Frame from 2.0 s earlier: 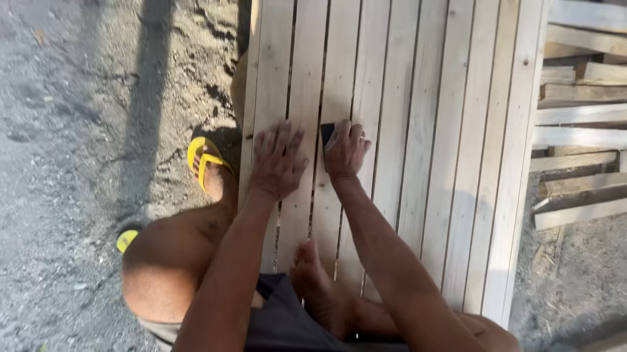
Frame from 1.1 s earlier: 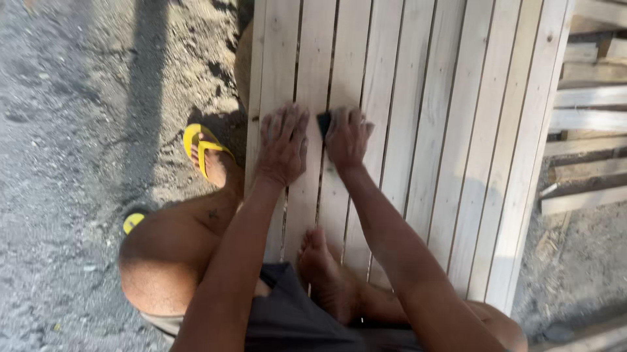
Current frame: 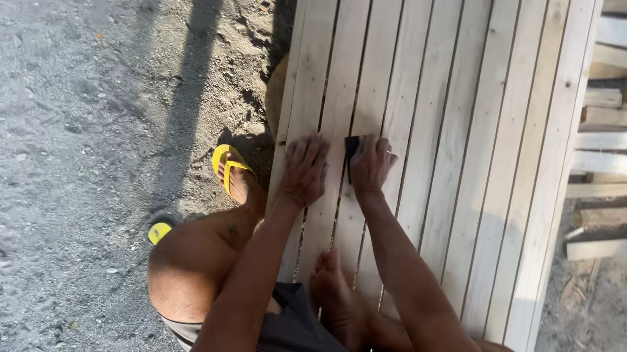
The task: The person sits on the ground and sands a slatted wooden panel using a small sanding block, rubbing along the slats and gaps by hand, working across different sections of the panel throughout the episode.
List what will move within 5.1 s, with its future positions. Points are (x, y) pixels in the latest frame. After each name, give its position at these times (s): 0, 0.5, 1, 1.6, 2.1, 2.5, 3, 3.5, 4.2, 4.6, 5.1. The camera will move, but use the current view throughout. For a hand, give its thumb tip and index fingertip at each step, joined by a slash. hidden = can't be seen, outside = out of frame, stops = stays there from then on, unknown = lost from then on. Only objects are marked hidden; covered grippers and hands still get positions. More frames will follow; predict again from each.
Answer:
small black sandpaper block: (355, 150) (343, 148) (333, 152) (331, 160) (322, 154) (333, 137) (331, 144) (301, 141) (287, 154) (282, 124) (293, 132)
left hand: (327, 165)/(327, 140) (320, 164)/(320, 141) (321, 163)/(319, 138) (333, 172)/(321, 146) (337, 165)/(321, 138) (346, 148)/(333, 120) (350, 155)/(327, 127) (324, 153)/(293, 131) (310, 165)/(281, 140) (309, 135)/(276, 109) (316, 144)/(289, 115)
right hand: (361, 147)/(364, 140) (349, 146)/(351, 142) (330, 147)/(342, 144) (336, 154)/(340, 150) (358, 188)/(371, 168) (357, 190)/(370, 169) (358, 189)/(369, 169) (359, 188)/(370, 170) (348, 183)/(372, 160) stops

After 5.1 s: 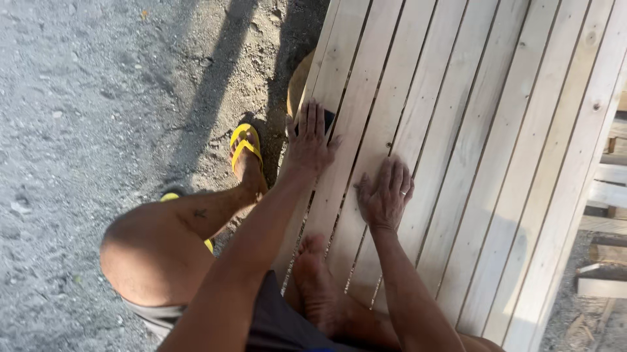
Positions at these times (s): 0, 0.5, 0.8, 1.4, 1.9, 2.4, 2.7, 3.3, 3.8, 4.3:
small black sandpaper block: (318, 121) (311, 140) (314, 181) (317, 167) (349, 148) (376, 176) (379, 154) (395, 112) (400, 113) (401, 119)
left hand: (339, 136)/(317, 104) (331, 158)/(308, 130) (335, 198)/(316, 164) (338, 184)/(317, 151) (364, 167)/(351, 133) (351, 144)/(340, 118) (351, 150)/(337, 117) stops
right hand: (365, 177)/(390, 159) (364, 177)/(390, 159) (363, 178)/(390, 159) (362, 178)/(388, 161) (371, 181)/(390, 165) (384, 181)/(392, 176) (375, 170)/(389, 150) (384, 122)/(404, 112) (390, 126)/(401, 116) (395, 123)/(402, 124)

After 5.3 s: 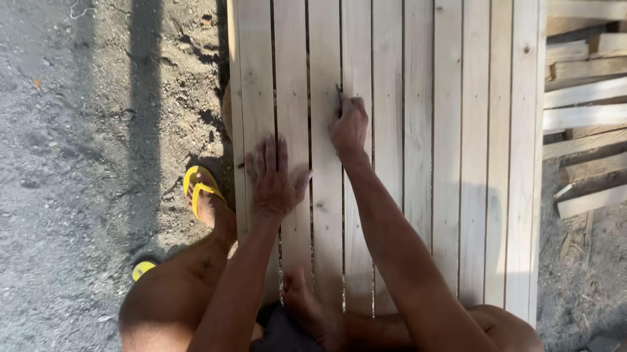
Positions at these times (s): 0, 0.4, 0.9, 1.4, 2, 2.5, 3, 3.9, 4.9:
small black sandpaper block: (341, 100) (340, 109) (344, 138) (346, 112) (346, 131) (343, 118) (343, 116) (346, 125) (349, 110)
right hand: (341, 119)/(343, 108) (338, 124)/(342, 121) (340, 126)/(341, 115) (340, 122)/(346, 114) (340, 127)/(345, 119) (340, 121)/(342, 118) (340, 122)/(342, 117) (338, 125)/(341, 124) (346, 125)/(351, 113)

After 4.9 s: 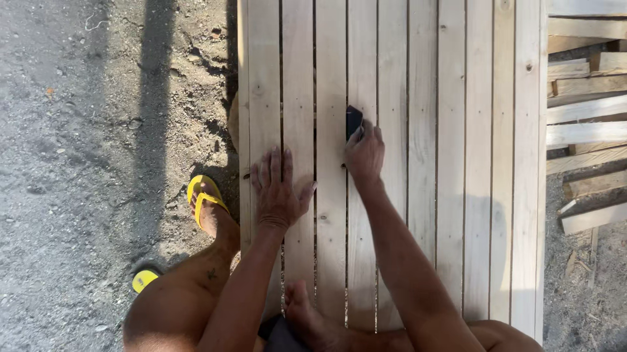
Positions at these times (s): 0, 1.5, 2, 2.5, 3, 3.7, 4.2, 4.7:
small black sandpaper block: (354, 122) (357, 111) (355, 134) (331, 141) (324, 127) (328, 144) (358, 131) (353, 118)
left hand: (311, 185)/(284, 149) (311, 186)/(284, 150) (311, 185)/(284, 150) (311, 183)/(284, 149) (312, 185)/(284, 149) (324, 181)/(312, 147) stops
right hand: (351, 136)/(356, 124) (356, 112)/(360, 106) (360, 134)/(365, 126) (327, 161)/(341, 132) (308, 138)/(341, 121) (336, 154)/(338, 120) (346, 151)/(367, 113) (350, 123)/(355, 119)

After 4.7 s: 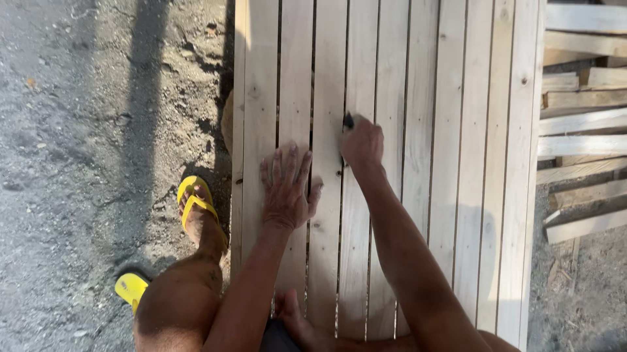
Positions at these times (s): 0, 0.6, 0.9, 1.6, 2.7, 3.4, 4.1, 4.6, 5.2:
small black sandpaper block: (350, 123) (351, 102) (348, 119) (378, 147) (383, 161) (350, 196) (338, 237) (329, 147) (326, 130)
left hand: (318, 187)/(307, 151) (318, 187)/(307, 151) (318, 186)/(307, 151) (318, 186)/(307, 151) (316, 184)/(304, 150) (309, 177)/(302, 148) (331, 240)/(337, 209) (348, 161)/(334, 129) (345, 147)/(331, 114)
right hand: (347, 128)/(351, 124) (347, 107)/(354, 106) (346, 124)/(351, 124) (371, 134)/(385, 133) (440, 139)/(429, 141) (344, 198)/(359, 195) (349, 230)/(365, 210) (365, 219)/(374, 196) (352, 181)/(357, 160)

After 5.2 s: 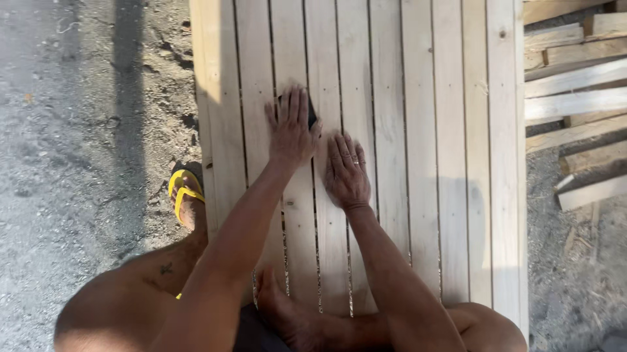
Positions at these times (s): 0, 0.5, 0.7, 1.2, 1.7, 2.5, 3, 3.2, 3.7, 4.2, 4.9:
small black sandpaper block: (299, 110) (297, 102) (300, 173) (302, 169) (300, 148) (286, 126) (282, 114) (277, 131) (273, 137) (277, 126) (276, 177)
left hand: (320, 125)/(301, 92) (318, 115)/(299, 85) (319, 187)/(305, 156) (323, 177)/(304, 145) (321, 156)/(303, 124) (309, 137)/(288, 108) (303, 122)/(283, 91) (302, 146)/(278, 109) (296, 149)/(277, 116) (295, 141)/(273, 112) (309, 184)/(280, 152)

